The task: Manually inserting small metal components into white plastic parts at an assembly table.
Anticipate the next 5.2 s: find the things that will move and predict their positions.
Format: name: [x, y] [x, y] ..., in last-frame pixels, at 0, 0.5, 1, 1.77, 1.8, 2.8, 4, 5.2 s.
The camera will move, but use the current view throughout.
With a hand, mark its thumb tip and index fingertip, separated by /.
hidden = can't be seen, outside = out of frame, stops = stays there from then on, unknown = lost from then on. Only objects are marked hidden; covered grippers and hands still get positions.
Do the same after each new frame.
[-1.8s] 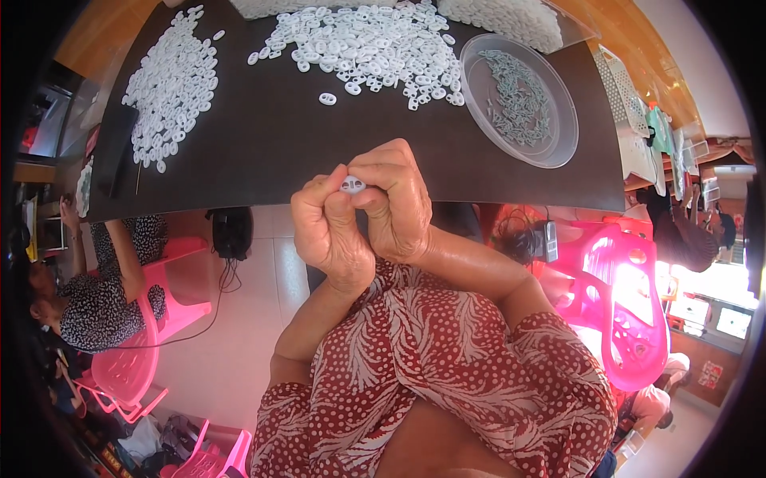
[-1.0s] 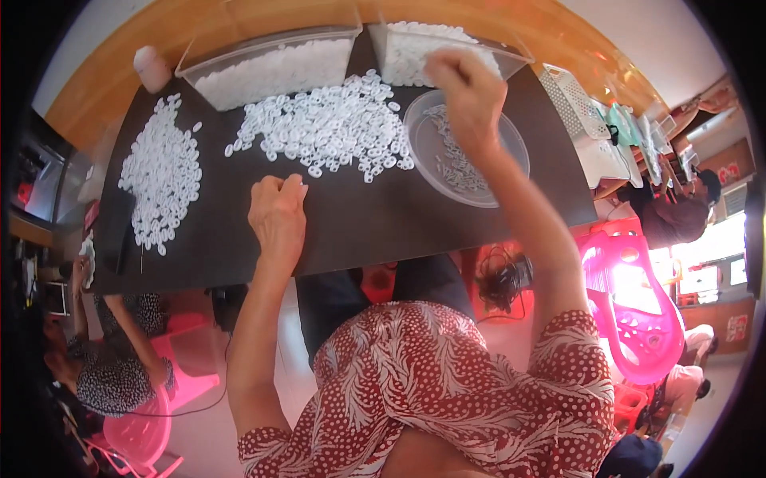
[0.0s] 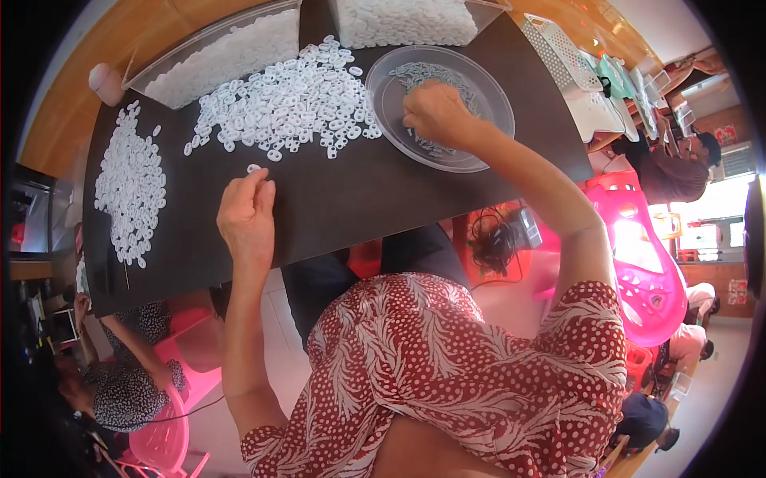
small white plastic insert: hidden hidden hidden hidden hidden [299, 203] [285, 211] [265, 219]
small metal spring: hidden hidden hidden hidden hidden [310, 202] [295, 209] [274, 216]
left hand: [266, 186]/[263, 173] [304, 187]/[301, 174] [329, 151]/[319, 152] [319, 156]/[310, 152] [321, 158]/[312, 156] [297, 203]/[301, 200] [285, 211]/[287, 208] [264, 222]/[264, 213]
right hand: [410, 116]/[415, 114] [411, 112]/[413, 109] [410, 125]/[407, 118] [391, 152]/[388, 144] [390, 154]/[387, 146] [320, 200]/[315, 185] [304, 212]/[299, 198] [345, 161]/[344, 156]

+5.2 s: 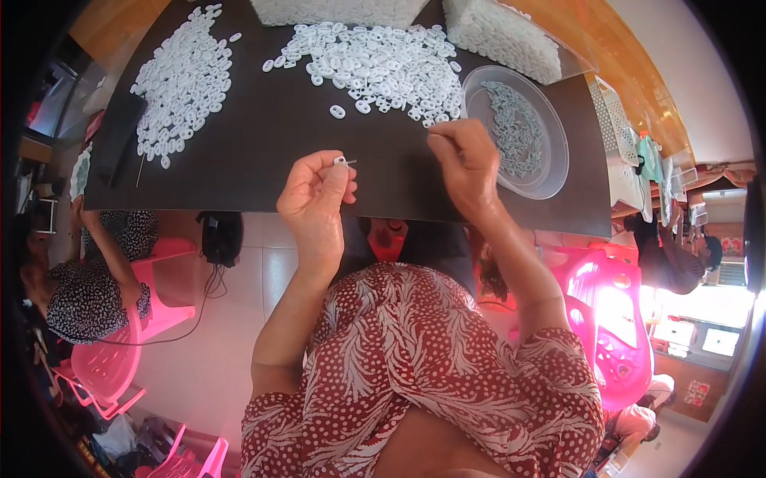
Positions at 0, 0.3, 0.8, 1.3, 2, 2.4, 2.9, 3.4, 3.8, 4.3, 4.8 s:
white oval plastic shell: [337, 111] [337, 111] [333, 111] [356, 136] [361, 151] [355, 154] [356, 159] [357, 160] [354, 166] stops
small white plastic insert: [340, 161] [333, 162] [322, 163] [328, 158] [344, 163] [341, 164] [343, 168] [346, 171] [345, 171] [348, 173] [358, 176]
small metal spring: [352, 161] [345, 162] [333, 162] [339, 155] [353, 159] [349, 162] [350, 166] [353, 168] hidden hidden hidden
right hand: [434, 139]/[436, 134] [445, 132]/[447, 129] [342, 116]/[345, 110] [361, 134]/[355, 127] [367, 147]/[361, 137] [364, 153]/[358, 143] [367, 157]/[361, 149] [369, 160]/[363, 151] [366, 166]/[361, 158] stops

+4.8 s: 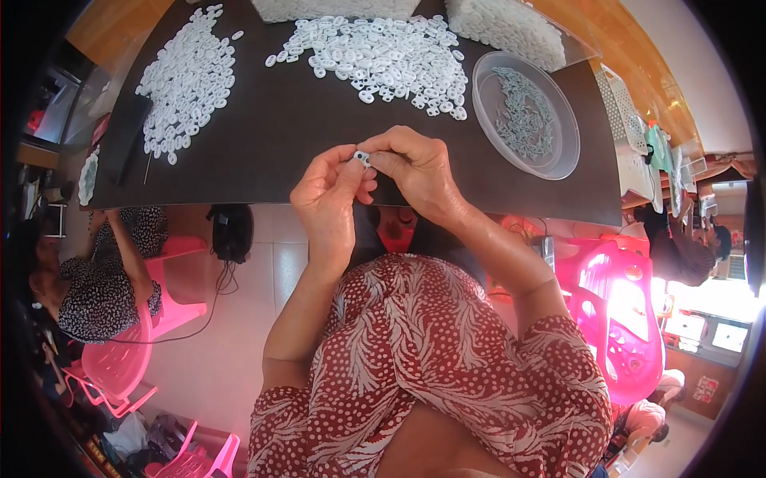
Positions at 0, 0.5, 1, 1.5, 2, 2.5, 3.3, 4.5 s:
white oval plastic shell: [361, 158] [363, 154] [367, 154] [369, 158] [369, 165] [363, 166] [368, 178] hidden
left hand: [357, 159]/[356, 148] [352, 154]/[354, 148] [353, 155]/[356, 148] [358, 162]/[359, 144] [355, 173]/[358, 157] [348, 173]/[352, 158] [353, 192]/[358, 169] [372, 106]/[376, 97]
right hand: [376, 158]/[369, 152] [371, 170]/[368, 150] [375, 167]/[372, 145] [377, 175]/[376, 148] [374, 176]/[375, 150] [365, 186]/[370, 153] [366, 188]/[378, 162] [502, 27]/[504, 15]

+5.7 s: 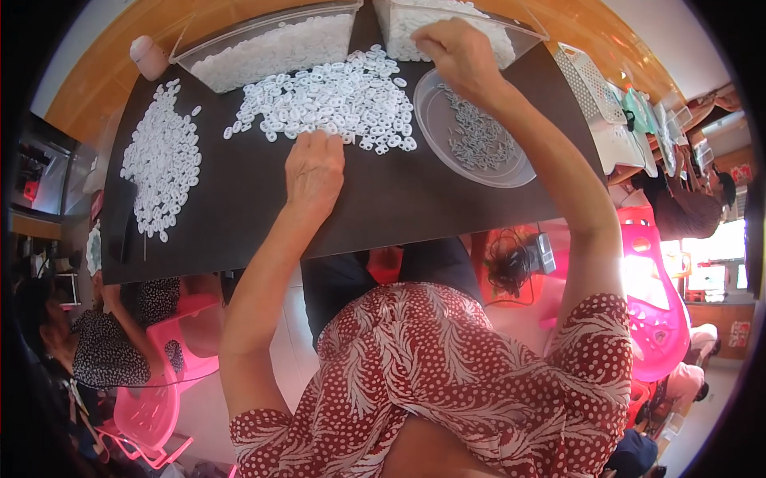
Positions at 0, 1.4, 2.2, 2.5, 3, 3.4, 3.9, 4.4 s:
small white plastic insert: hidden [349, 211] [349, 218] [352, 208] [341, 213] [341, 217] [323, 216] [313, 218]
small metal spring: hidden hidden hidden hidden [351, 213] [343, 213] [333, 214] [320, 215]
left hand: [331, 153]/[333, 152] [340, 205]/[342, 205] [342, 213]/[344, 213] [345, 206]/[347, 203] [341, 215]/[344, 209] [342, 220]/[342, 213] [321, 218]/[322, 208] [312, 221]/[310, 208]
right hand: [422, 43]/[418, 34] [461, 132]/[461, 130] [449, 121]/[451, 119] [401, 177]/[399, 168] [356, 212]/[357, 204] [351, 218]/[352, 207] [339, 217]/[339, 210] [330, 213]/[329, 208]

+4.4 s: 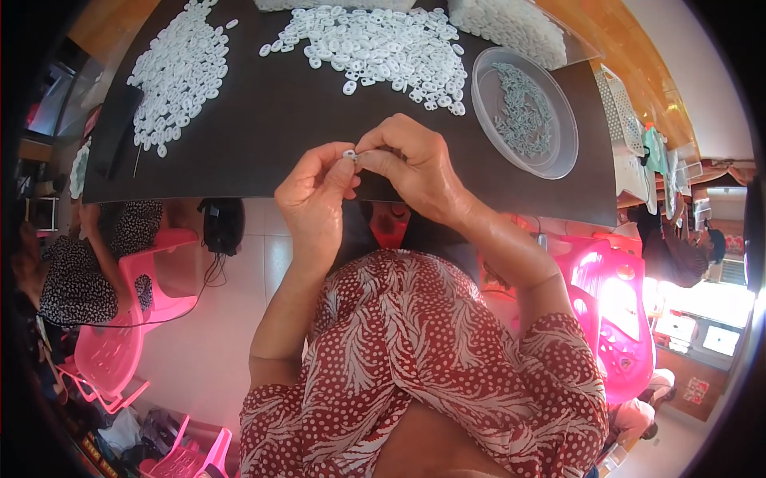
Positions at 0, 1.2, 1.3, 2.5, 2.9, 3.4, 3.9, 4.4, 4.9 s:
small white plastic insert: [349, 155] [334, 139] [334, 137] [348, 146] [346, 147] [346, 152] stops
small metal spring: [358, 154] [341, 132] [342, 131] [357, 140] [353, 142] [352, 146] [350, 149] stops
white oval plastic shell: [349, 87] hidden hidden [364, 129] [360, 134] [357, 136] [357, 140] stops
left hand: [348, 159]/[349, 144] [332, 142]/[334, 128] [334, 141]/[336, 127] [350, 149]/[347, 136] [348, 151]/[345, 139] [348, 155]/[345, 143] stops
right hand: [370, 155]/[370, 149] [357, 129]/[352, 136] [356, 131]/[352, 139] [374, 129]/[369, 122] [371, 134]/[368, 127] [370, 137]/[365, 129] [368, 140]/[363, 134] stops

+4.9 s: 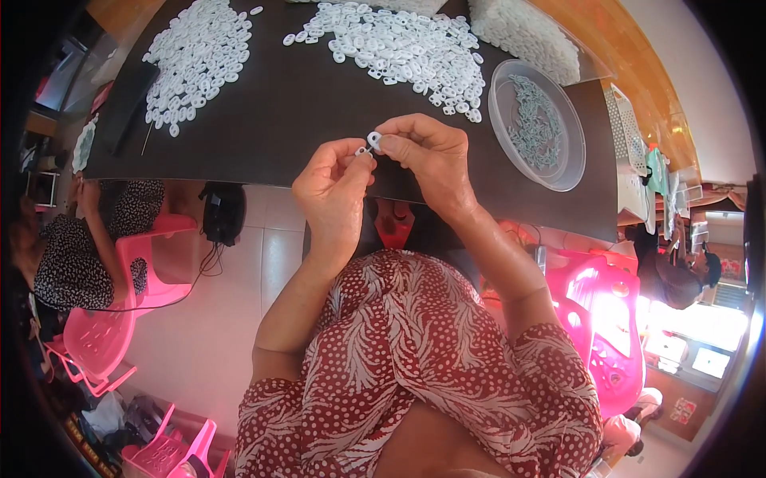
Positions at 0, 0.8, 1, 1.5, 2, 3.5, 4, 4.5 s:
small white plastic insert: [363, 151] [373, 153] [377, 153] [382, 157] [381, 163] hidden hidden hidden
white oval plastic shell: [375, 141] [373, 142] [376, 144] [381, 147] [380, 154] [383, 174] [485, 90] outside
left hand: [365, 153]/[364, 144] [364, 148]/[366, 131] [367, 148]/[368, 131] [372, 152]/[374, 132] [367, 161]/[371, 146] [368, 180]/[373, 168] [357, 131]/[358, 114] [284, 47]/[291, 26]
right hand: [385, 141]/[382, 136] [382, 164]/[380, 141] [384, 163]/[385, 140] [386, 166]/[387, 142] [384, 173]/[386, 146] [376, 183]/[393, 162] [485, 97]/[491, 82] outside

